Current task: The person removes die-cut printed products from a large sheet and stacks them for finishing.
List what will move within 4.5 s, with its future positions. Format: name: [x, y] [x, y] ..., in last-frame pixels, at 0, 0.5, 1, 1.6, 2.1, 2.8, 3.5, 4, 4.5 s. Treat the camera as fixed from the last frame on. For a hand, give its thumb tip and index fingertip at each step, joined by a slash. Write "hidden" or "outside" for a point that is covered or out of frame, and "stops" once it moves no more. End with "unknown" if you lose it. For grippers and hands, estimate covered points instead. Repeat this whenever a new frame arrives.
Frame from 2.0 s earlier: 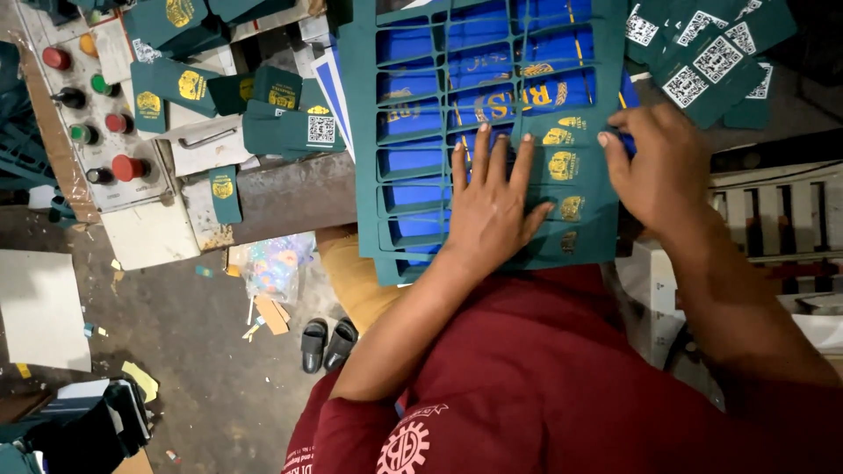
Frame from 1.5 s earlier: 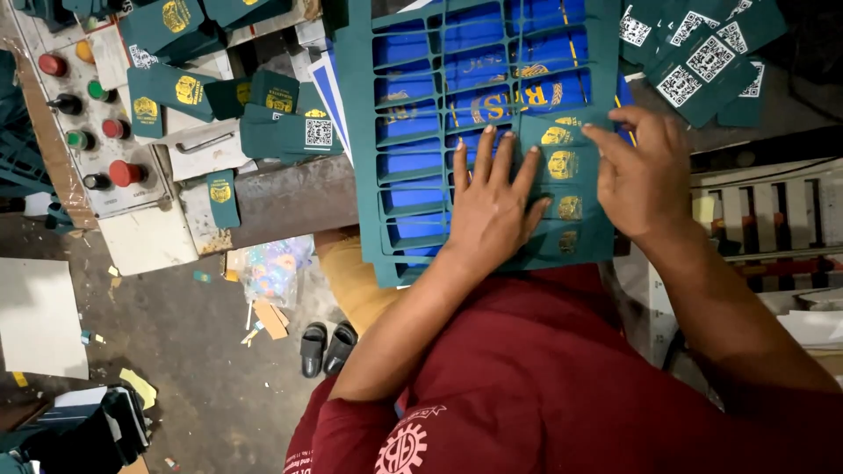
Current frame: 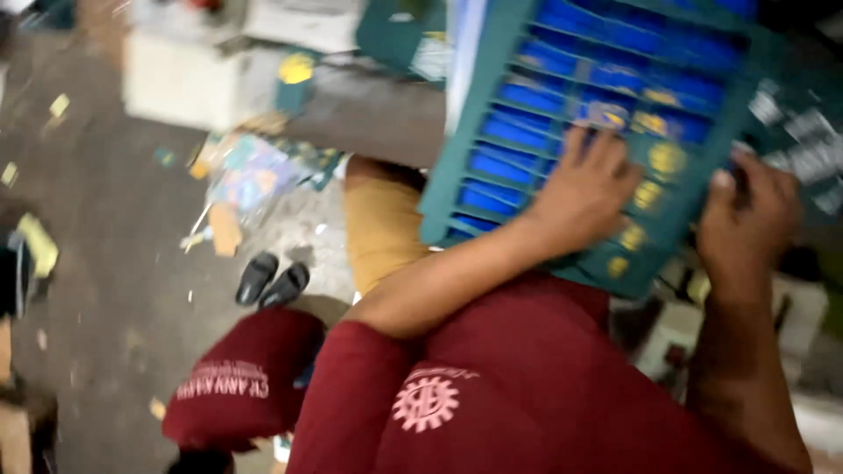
green die-cut sheet stack: [599, 132] [580, 137] [577, 134] [581, 134] [590, 132] [583, 139] [589, 132] stops
bunch of green gold-logo tags: [656, 155] [656, 155] [656, 155] [656, 155] [656, 155] [656, 155] hidden hidden [683, 173]
left hand: [623, 227]/[635, 172] [622, 226]/[637, 168] [619, 223]/[640, 166] [615, 225]/[638, 170] [622, 226]/[638, 168] [620, 227]/[637, 169] [672, 208]/[734, 136] [658, 201]/[726, 130] [669, 204]/[710, 128]
right hand: [720, 182]/[731, 171] [700, 187]/[700, 172] [693, 175]/[687, 169] [683, 179]/[690, 165] [715, 163]/[695, 160] [695, 175]/[699, 143] [678, 187]/[695, 142] [682, 184]/[733, 134] [677, 163]/[668, 171]

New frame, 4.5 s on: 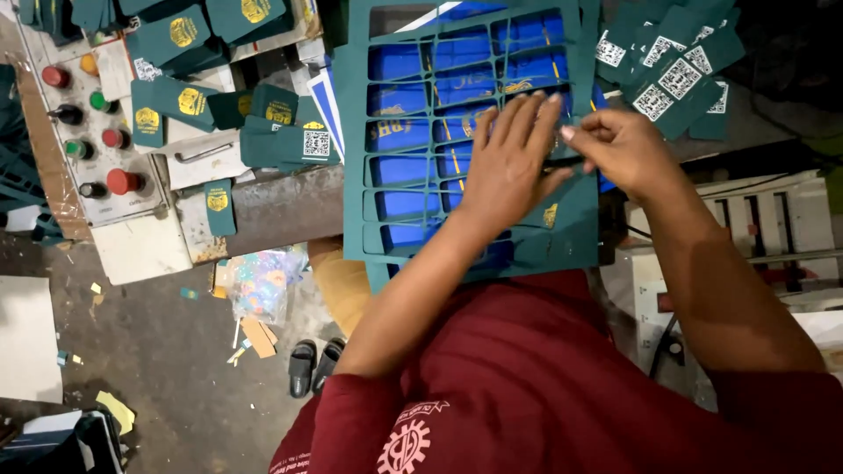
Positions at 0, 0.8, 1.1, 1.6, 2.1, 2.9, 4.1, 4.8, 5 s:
green die-cut sheet stack: [469, 137] [473, 142] [471, 133] [460, 133] [466, 141] [466, 145] [466, 109] [474, 121] [466, 119]
bunch of green gold-logo tags: [569, 140] [539, 137] [578, 70] outside outside outside hidden hidden hidden
left hand: [567, 173]/[555, 98] [540, 176]/[492, 121] [541, 170]/[490, 115] [541, 164]/[490, 109] [542, 171]/[492, 117] [542, 169]/[495, 116] [538, 140]/[491, 88] [533, 164]/[538, 133] [536, 163]/[538, 141]
right hand: [566, 131]/[569, 139] [547, 140]/[567, 115] [612, 66]/[608, 55] outside outside outside [594, 153]/[609, 140] [579, 169]/[605, 146] [578, 168]/[602, 147]

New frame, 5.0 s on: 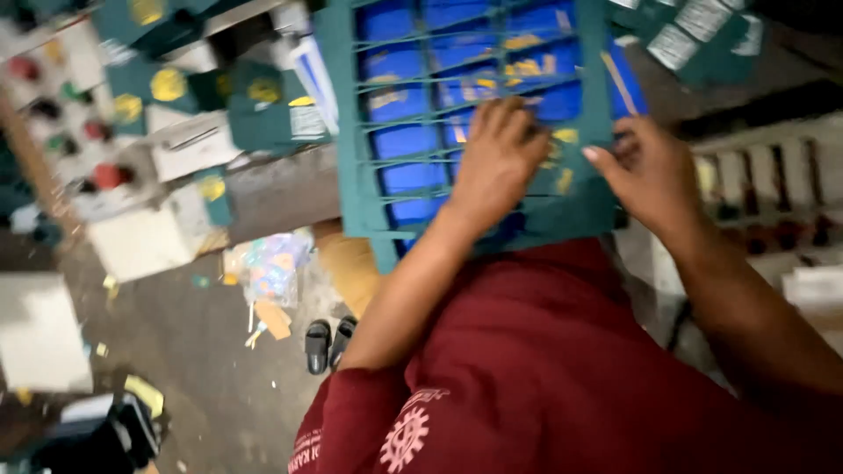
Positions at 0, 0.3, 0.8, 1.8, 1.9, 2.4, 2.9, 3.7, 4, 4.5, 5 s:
green die-cut sheet stack: [472, 105] [498, 108] [498, 106] [475, 106] [474, 105] [485, 105] [487, 104] [494, 108] [495, 106] [496, 103] [501, 101]
bunch of green gold-logo tags: [556, 142] [556, 142] [556, 142] [556, 142] [556, 142] [556, 142] [556, 142] [575, 146] [576, 146] [573, 149] [573, 154]
left hand: [545, 154]/[548, 131] [545, 178]/[556, 143] [561, 174]/[564, 139] [566, 160]/[553, 127] [565, 160]/[552, 127] [568, 164]/[553, 125] [572, 171]/[557, 128] [569, 171]/[556, 139] [534, 151]/[546, 122] [526, 149]/[544, 122] [525, 141]/[541, 121]
right hand: [591, 156]/[618, 133] [605, 172]/[635, 155] [589, 187]/[630, 135] [598, 152]/[609, 125] [598, 149]/[611, 124] [610, 142]/[614, 127] [620, 130]/[610, 121] [589, 140]/[584, 121] [594, 139]/[585, 122] [594, 141]/[585, 112] [601, 150]/[593, 106]

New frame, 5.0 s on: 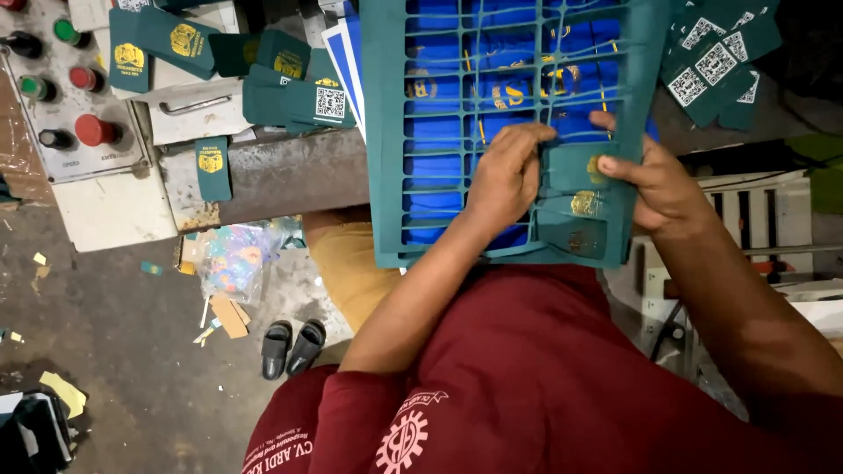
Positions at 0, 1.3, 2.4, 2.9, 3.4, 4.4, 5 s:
green die-cut sheet stack: [507, 112] [505, 111] [486, 109] [481, 115] [479, 123] [470, 120] [470, 120]
bunch of green gold-logo tags: [578, 166] [578, 159] [573, 152] [569, 153] [581, 151] [423, 135] outside
left hand: [531, 151]/[550, 132] [545, 194]/[542, 180] [569, 162]/[538, 169] [581, 181]/[555, 175] [572, 187]/[554, 175] [415, 144]/[416, 143] [275, 136]/[282, 145]
right hand: [601, 164]/[592, 122] [602, 149]/[594, 124] [600, 128]/[586, 117] [587, 127]/[579, 126] [589, 123]/[579, 126] [483, 114]/[472, 81] outside

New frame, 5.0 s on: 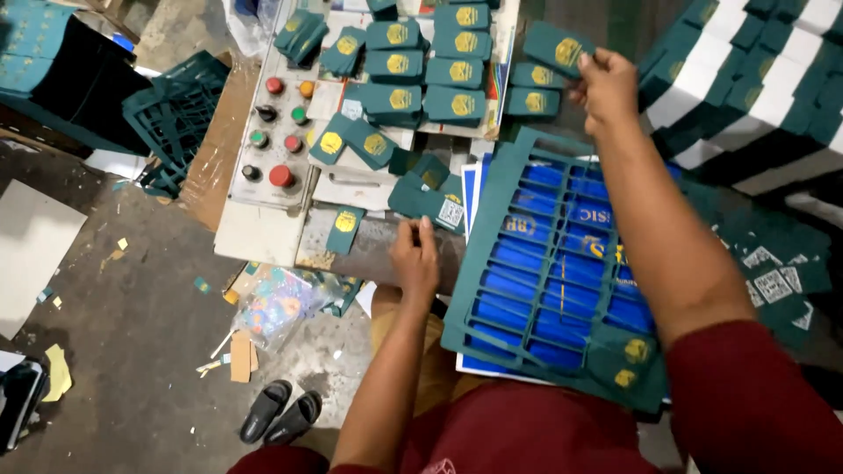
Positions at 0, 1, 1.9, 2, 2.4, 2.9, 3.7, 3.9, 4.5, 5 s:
left hand: [426, 218]/[424, 226] [427, 212]/[424, 219] [530, 294]/[524, 292] [607, 351]/[603, 341] [630, 380]/[646, 366] [636, 394]/[650, 369] [630, 382]/[627, 331] [632, 385]/[629, 331] [624, 383]/[618, 331] [623, 387]/[620, 333]
right hand: [583, 54]/[582, 48] [566, 43]/[579, 30] [683, 366]/[682, 366] [681, 368]/[678, 365] [673, 364]/[670, 360] [652, 351]/[645, 342] [654, 357]/[636, 339] [658, 360]/[635, 339] [666, 360]/[652, 345] [675, 360]/[649, 342]

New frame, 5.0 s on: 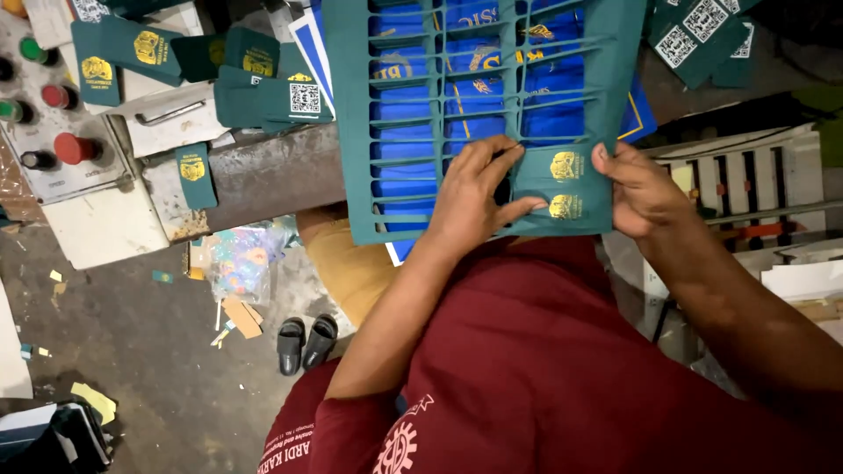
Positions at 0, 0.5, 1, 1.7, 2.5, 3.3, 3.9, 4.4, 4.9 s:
green die-cut sheet stack: [481, 90] [486, 89] [485, 83] [502, 79] [525, 66] [512, 72] [507, 71] [488, 51] [469, 69]
bunch of green gold-logo tags: [555, 165] [555, 167] [559, 160] [579, 164] [544, 82] outside hidden hidden hidden
left hand: [541, 204]/[520, 148] [543, 206]/[522, 148] [541, 199]/[520, 140] [581, 164]/[546, 163] [525, 94]/[507, 79] outside outside [537, 38]/[529, 10] [544, 203]/[548, 161]
right hand: [597, 148]/[573, 140] [576, 160]/[558, 141] [586, 151]/[567, 130] [605, 138]/[579, 129] [625, 122]/[605, 122] [626, 115]/[605, 116] [619, 111]/[598, 111] [614, 96]/[594, 93] [586, 139]/[593, 92]

